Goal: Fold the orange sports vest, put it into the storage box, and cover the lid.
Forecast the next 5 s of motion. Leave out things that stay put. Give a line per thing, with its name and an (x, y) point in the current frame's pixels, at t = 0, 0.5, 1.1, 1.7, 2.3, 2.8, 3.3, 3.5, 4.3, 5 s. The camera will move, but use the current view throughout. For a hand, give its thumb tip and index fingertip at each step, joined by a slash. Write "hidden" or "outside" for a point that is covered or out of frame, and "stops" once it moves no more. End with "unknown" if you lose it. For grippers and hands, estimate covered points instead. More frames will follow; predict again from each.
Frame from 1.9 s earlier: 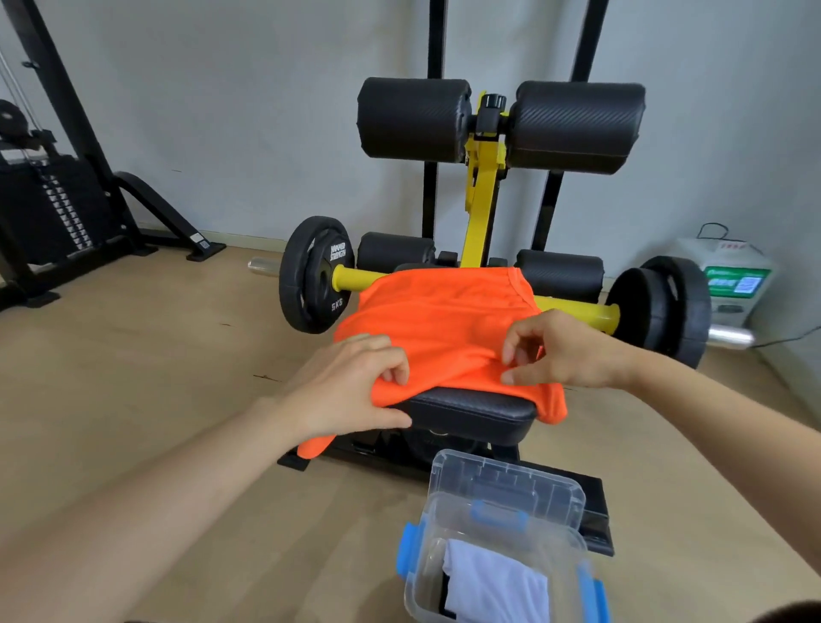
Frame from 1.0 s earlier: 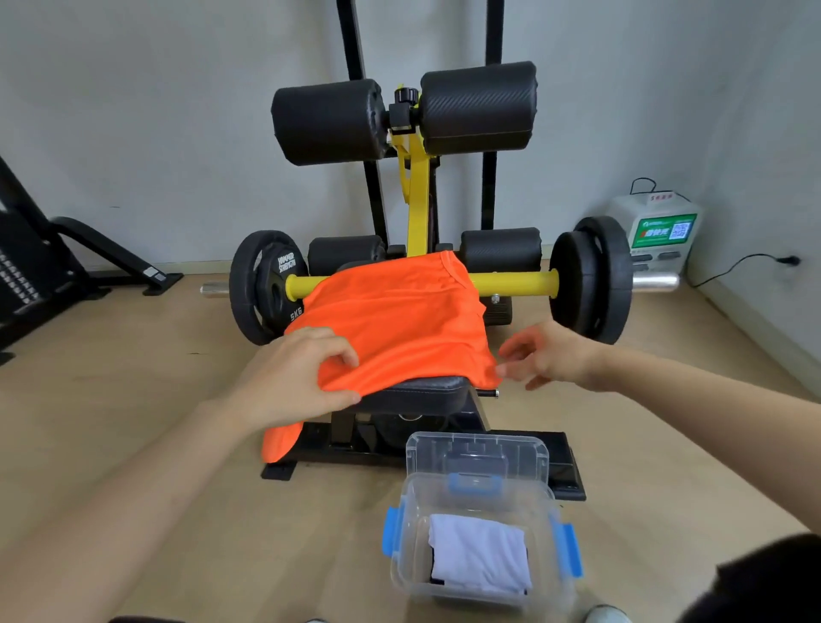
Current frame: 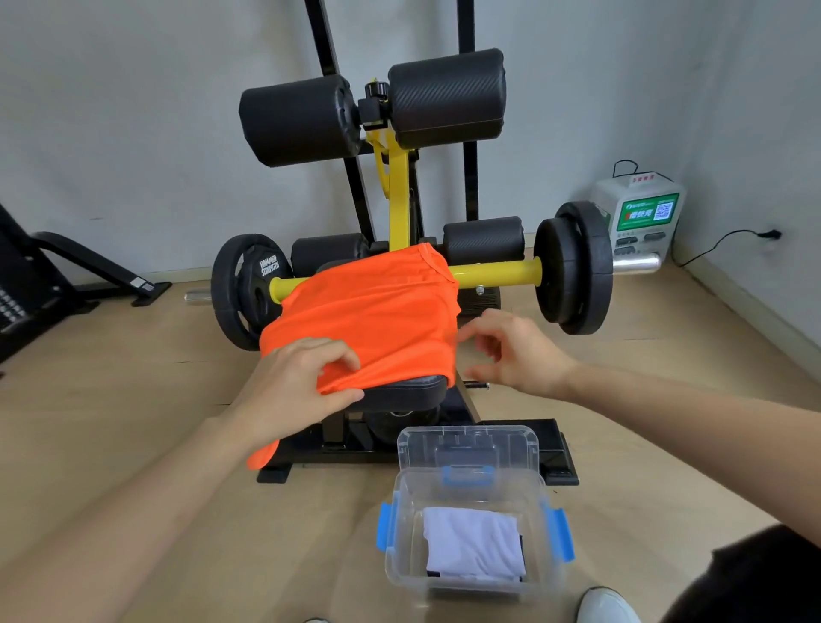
orange sports vest: (367, 317) (373, 320) (364, 304) (367, 277) (364, 280) (365, 336) (367, 345) (372, 340) (368, 317) (366, 303)
left hand: (362, 393)/(355, 372) (355, 391)/(353, 382) (310, 360)/(311, 357) (290, 239)/(289, 228) (361, 303)/(360, 300) (350, 380)/(338, 377) (346, 318)/(341, 303) (340, 307)/(341, 308) (362, 310)/(362, 300) (392, 333)/(392, 324)
right hand: (465, 379)/(456, 344) (463, 366)/(458, 363) (446, 291)/(442, 296) (413, 195)/(408, 194) (419, 297)/(416, 291) (438, 345)/(433, 334) (469, 325)/(477, 324) (476, 291)/(480, 292) (454, 307)/(462, 297) (456, 297)/(458, 293)

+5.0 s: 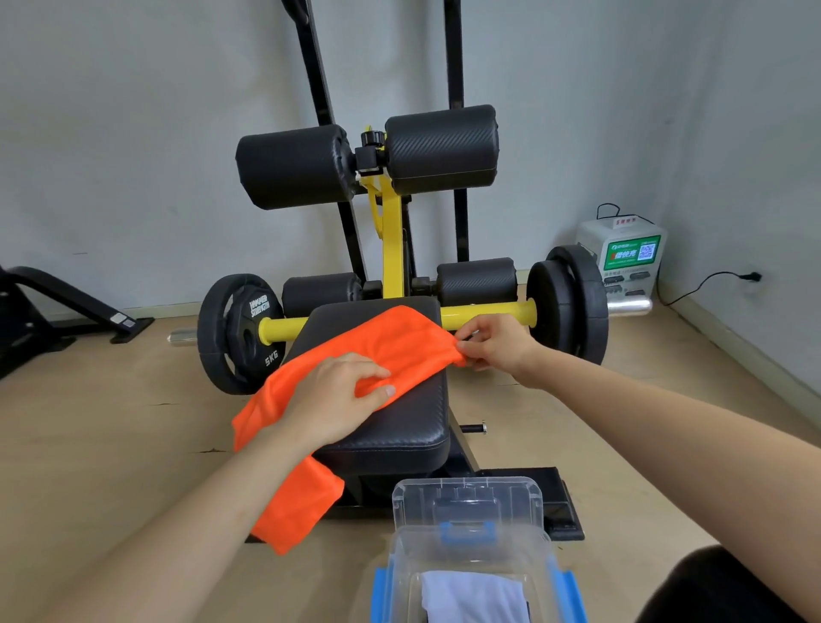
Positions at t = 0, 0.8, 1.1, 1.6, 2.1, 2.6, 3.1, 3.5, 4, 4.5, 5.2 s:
orange sports vest: (363, 353) (328, 390) (343, 377) (343, 377) (334, 373) (328, 376) (341, 353) (336, 356) (321, 373) (333, 362) (338, 374)
left hand: (392, 387)/(391, 376) (280, 448)/(300, 422) (336, 468)/(341, 405) (341, 445)/(326, 428) (282, 400)/(272, 424) (251, 440)/(236, 429) (287, 463)/(280, 447) (221, 444)/(218, 443) (270, 501)/(250, 455) (262, 462)/(258, 462) (286, 406)/(286, 385)
right hand: (456, 346)/(458, 342) (348, 403)/(345, 394) (383, 362)/(373, 348) (365, 378)/(367, 370) (354, 402)/(359, 377) (360, 403)/(355, 372) (330, 424)/(324, 410) (328, 407)/(329, 408) (325, 432)/(327, 413) (274, 478)/(266, 419) (354, 365)/(365, 375)

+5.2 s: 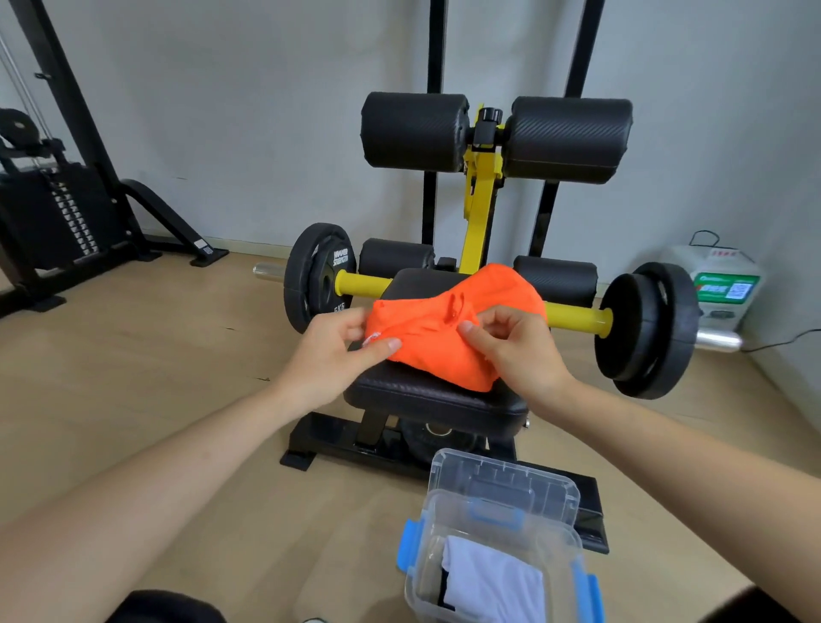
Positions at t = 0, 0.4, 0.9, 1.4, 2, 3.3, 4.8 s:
orange sports vest: (446, 328) (478, 321) (468, 337) (403, 357) (416, 315) (474, 347) (471, 338)
left hand: (397, 344)/(403, 324) (445, 339)/(443, 301) (428, 339)/(436, 331) (365, 347)/(371, 350) (388, 280)/(378, 253) (447, 350)/(429, 357) (468, 360)/(477, 324)
right hand: (460, 324)/(467, 335) (513, 311)/(523, 318) (484, 346)/(473, 321) (445, 351)/(442, 346) (459, 267)/(461, 247) (522, 340)/(516, 334) (480, 343)/(479, 310)

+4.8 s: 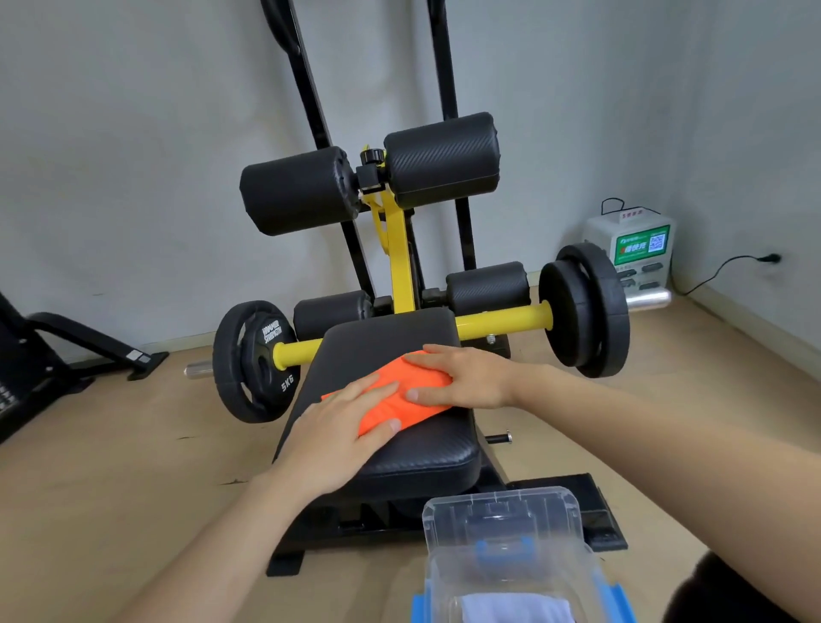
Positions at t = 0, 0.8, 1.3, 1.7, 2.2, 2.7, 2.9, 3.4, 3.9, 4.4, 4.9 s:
orange sports vest: (400, 392) (408, 399) (478, 413) (545, 517) (555, 590) (522, 622) outside outside outside outside outside
clear plastic lid with blue handle: (503, 524) (503, 524) (503, 524) (503, 524) (503, 524) (503, 524) (503, 524) (503, 524) (498, 521) (491, 531) (509, 544)
left hand: (400, 419)/(402, 375) (374, 379)/(378, 379) (436, 420)/(422, 385) (503, 520)/(488, 478) (527, 592)/(510, 551) outside/(495, 594) outside outside outside outside (489, 558)/(478, 523)
right hand: (410, 395)/(405, 356) (444, 393)/(441, 380) (529, 396)/(523, 383) (611, 525)/(574, 442) (604, 603)/(578, 531) outside/(532, 609) outside outside (552, 501)/(554, 470) (554, 524)/(557, 530) (563, 544)/(563, 539)

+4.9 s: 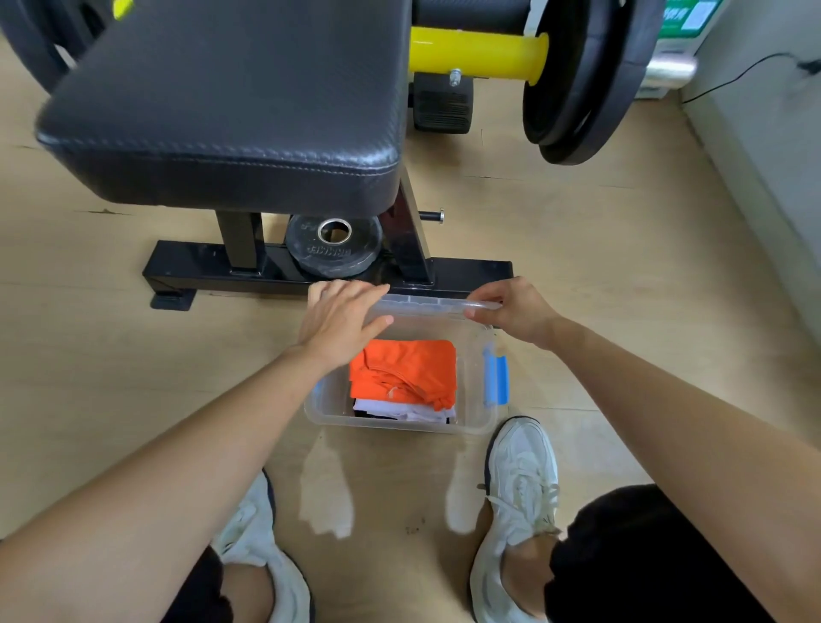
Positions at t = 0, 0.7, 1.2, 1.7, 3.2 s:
orange sports vest: (404, 372) (404, 372) (404, 372) (404, 372) (404, 337)
clear plastic lid with blue handle: (413, 306) (400, 344) (400, 351) (405, 372) (404, 328)
clear storage box with blue latches: (403, 372) (403, 372) (403, 372) (405, 380) (403, 341)
left hand: (389, 314)/(385, 284) (385, 399)/(379, 380) (323, 337)/(315, 304) (335, 377)/(307, 346) (329, 340)/(323, 308)
right hand: (467, 312)/(468, 309) (487, 342)/(485, 311) (482, 331)/(479, 301) (474, 380)/(480, 329) (492, 354)/(495, 327)

